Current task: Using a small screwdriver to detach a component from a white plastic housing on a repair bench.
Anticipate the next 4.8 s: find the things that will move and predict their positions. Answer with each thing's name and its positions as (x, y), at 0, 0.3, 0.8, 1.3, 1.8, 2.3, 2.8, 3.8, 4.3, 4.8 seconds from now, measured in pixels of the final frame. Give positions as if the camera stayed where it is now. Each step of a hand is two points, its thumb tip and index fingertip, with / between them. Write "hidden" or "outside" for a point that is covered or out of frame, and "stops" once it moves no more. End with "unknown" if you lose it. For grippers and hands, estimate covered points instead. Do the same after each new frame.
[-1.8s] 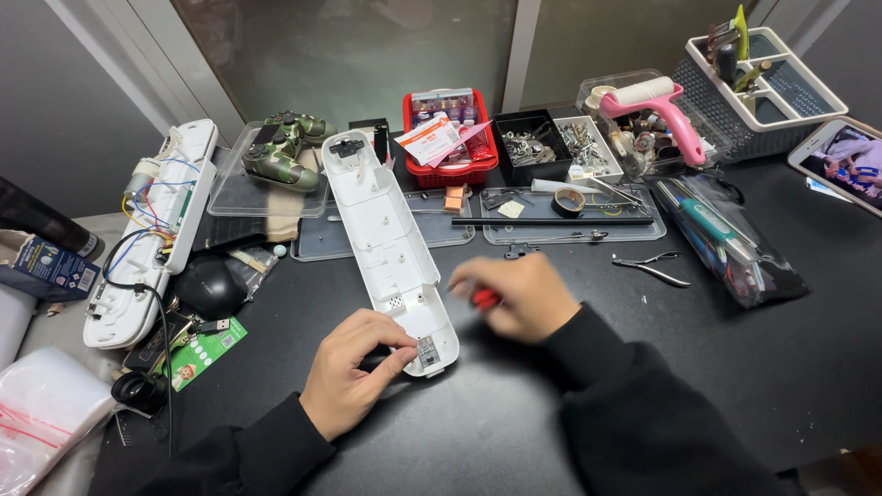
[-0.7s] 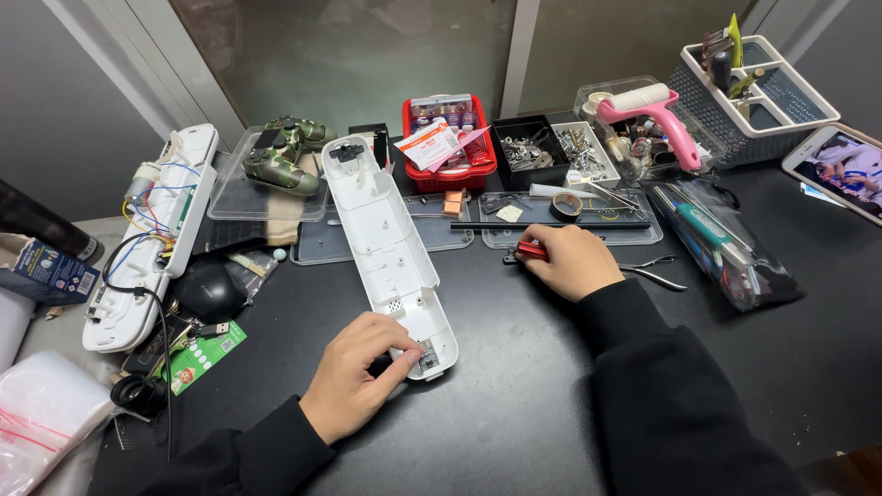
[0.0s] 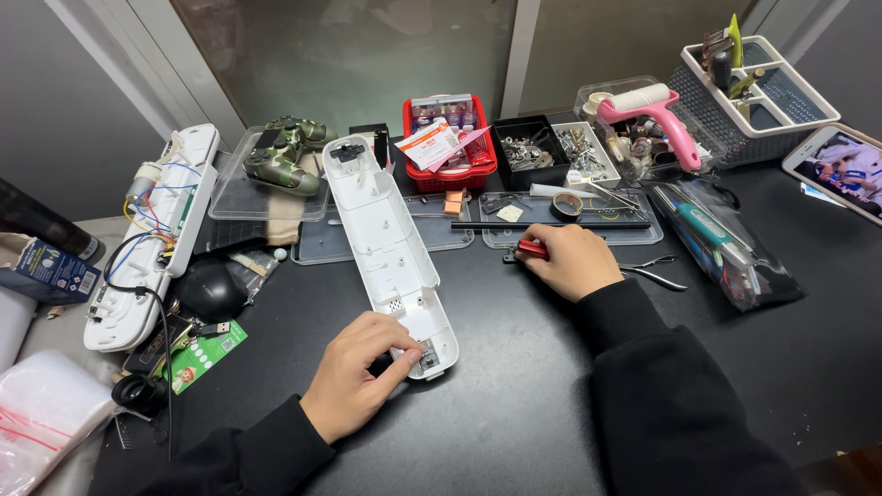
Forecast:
small red-handled screwdriver: (533, 249) (533, 250) (533, 249) (520, 256) (483, 290) (480, 295) (479, 295) (472, 302) (461, 315) (451, 324)
left hand: (416, 352)/(419, 359) (416, 351)/(419, 361) (416, 352)/(419, 360) (417, 352)/(418, 360) (416, 352)/(419, 358) (417, 351)/(419, 355) (417, 352)/(419, 354) (408, 342)/(400, 300) stops
right hand: (524, 256)/(526, 251) (524, 256)/(528, 251) (525, 256)/(527, 251) (518, 267)/(511, 248) (478, 293)/(463, 284) (462, 298)/(461, 291) (465, 299)/(461, 293) (456, 307)/(448, 292) (471, 312)/(421, 299) (458, 316)/(438, 323)

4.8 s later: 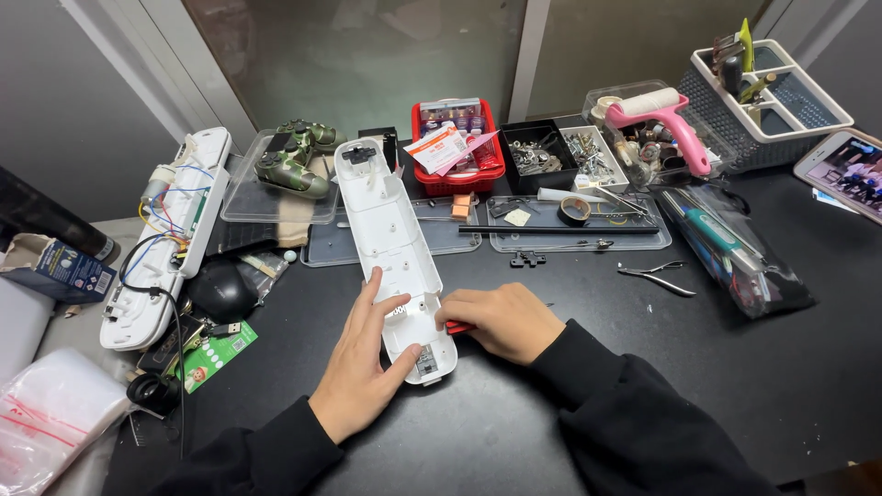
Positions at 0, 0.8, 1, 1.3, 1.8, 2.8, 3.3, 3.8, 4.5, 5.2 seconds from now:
long white plastic housing shell: (393, 256) (397, 252) (395, 267) (372, 309) (364, 341) (321, 342) (286, 354) (230, 274) (324, 235) (341, 234)
small red-handled screwdriver: (459, 327) (464, 325) (464, 355) (435, 440) (416, 445) (495, 291) (494, 288) (457, 356) (442, 382) (437, 383)
left hand: (418, 346)/(410, 302) (364, 330)/(347, 264) (343, 323)/(341, 264) (313, 326)/(310, 262) (371, 314)/(316, 265) (335, 406)/(294, 363) (350, 383)/(299, 334) (270, 338)/(287, 274) (389, 324)/(355, 270) (395, 323)/(372, 280)
right hand: (465, 319)/(446, 326) (480, 326)/(440, 320) (472, 341)/(431, 349) (420, 383)/(406, 411) (398, 438)/(393, 451) (465, 274)/(482, 218) (473, 273)/(465, 235) (423, 356)/(417, 331) (412, 391)/(413, 358) (414, 396)/(418, 361)

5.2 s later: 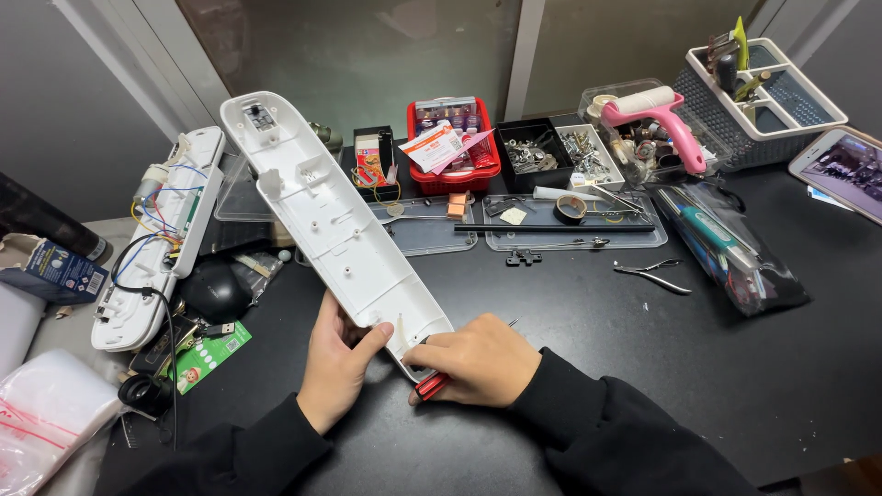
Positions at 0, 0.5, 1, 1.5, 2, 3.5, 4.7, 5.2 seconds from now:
long white plastic housing shell: (335, 234) (348, 239) (355, 242) (355, 242) (359, 248) (376, 257) stops
left hand: (390, 324)/(367, 281) (391, 324)/(372, 281) (389, 323)/(369, 276) (389, 322)/(368, 276) (389, 321)/(370, 278) (393, 316)/(375, 263) unknown
right hand: (410, 398)/(414, 363) (410, 403)/(408, 361) (409, 402)/(405, 362) (411, 400)/(405, 360) (411, 396)/(406, 359) (408, 397)/(409, 355) (413, 393)/(411, 354) (425, 389)/(408, 356)

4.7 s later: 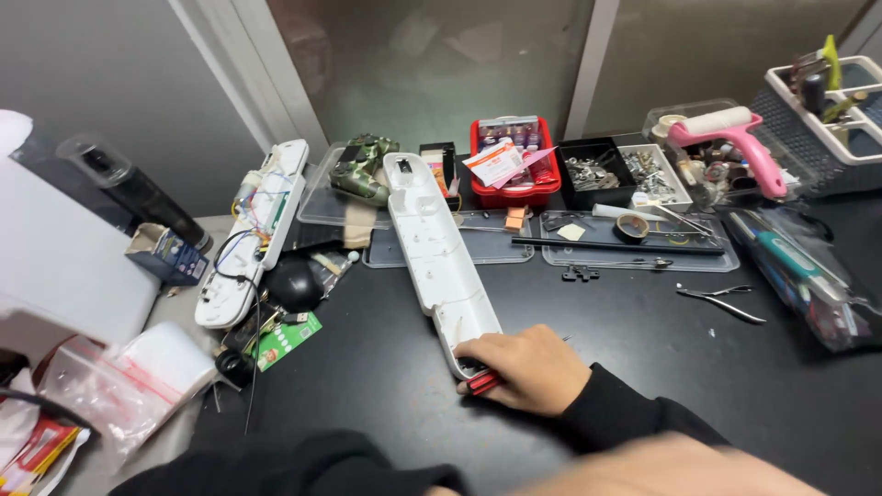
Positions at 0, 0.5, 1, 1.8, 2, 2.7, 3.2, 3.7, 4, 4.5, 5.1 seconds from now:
small red-handled screwdriver: (484, 382) (481, 380) (484, 374) (491, 376) (494, 375) (507, 368) (511, 335) (541, 327) (549, 318) (536, 328) (521, 334)
right hand: (463, 389)/(462, 353) (474, 388)/(460, 354) (462, 387)/(463, 353) (466, 385)/(467, 353) (470, 388)/(470, 353) (477, 370)/(481, 357) (503, 342)/(489, 334) (526, 335)/(527, 303) (547, 334)/(555, 301) (530, 346)/(537, 306) (497, 350)/(523, 309)

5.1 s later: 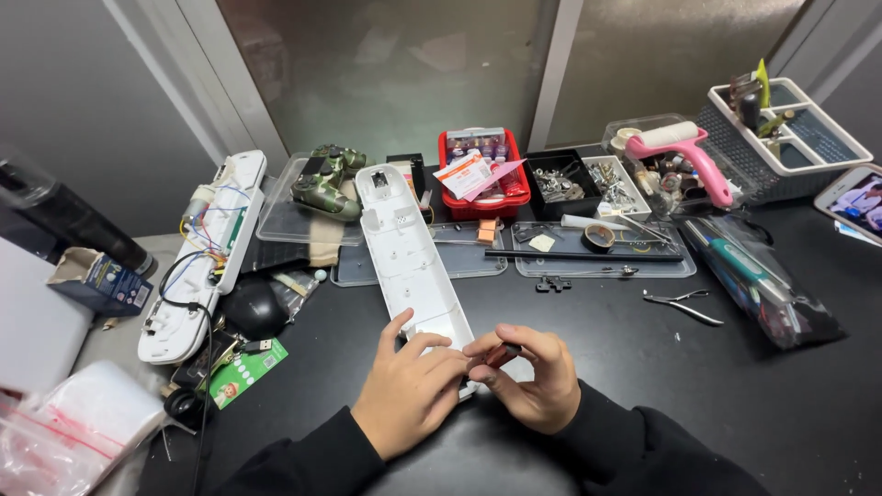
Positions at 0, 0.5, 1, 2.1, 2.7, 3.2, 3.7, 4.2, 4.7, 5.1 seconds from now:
small red-handled screwdriver: (499, 355) (484, 348) (486, 344) (497, 343) (492, 337) (490, 328) (489, 326) (492, 326) (487, 312) (488, 306)
right hand: (474, 373)/(500, 331) (466, 365)/(492, 324) (468, 359)/(491, 318) (477, 365)/(505, 318) (474, 354)/(502, 304) (473, 345)/(497, 297) (472, 340)/(496, 292) (474, 340)/(498, 291) (475, 328)/(496, 284) (474, 322)/(494, 279)

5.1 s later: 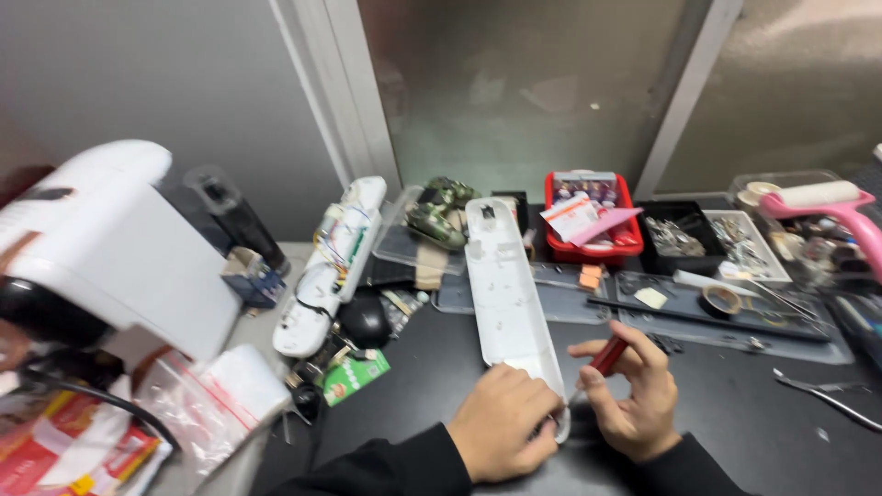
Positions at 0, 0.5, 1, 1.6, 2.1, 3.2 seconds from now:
small red-handled screwdriver: (606, 358) (611, 364) (603, 390) (591, 409) (594, 391) (616, 382)
left hand: (552, 427)/(553, 416) (547, 429)/(562, 415) (542, 427)/(564, 417) (552, 422)/(558, 423) (558, 424)/(561, 429) (559, 423)/(562, 432)
right hand: (588, 372)/(616, 331) (600, 374)/(620, 335) (593, 397)/(617, 361) (563, 421)/(593, 393) (576, 397)/(584, 369) (592, 396)/(614, 359)

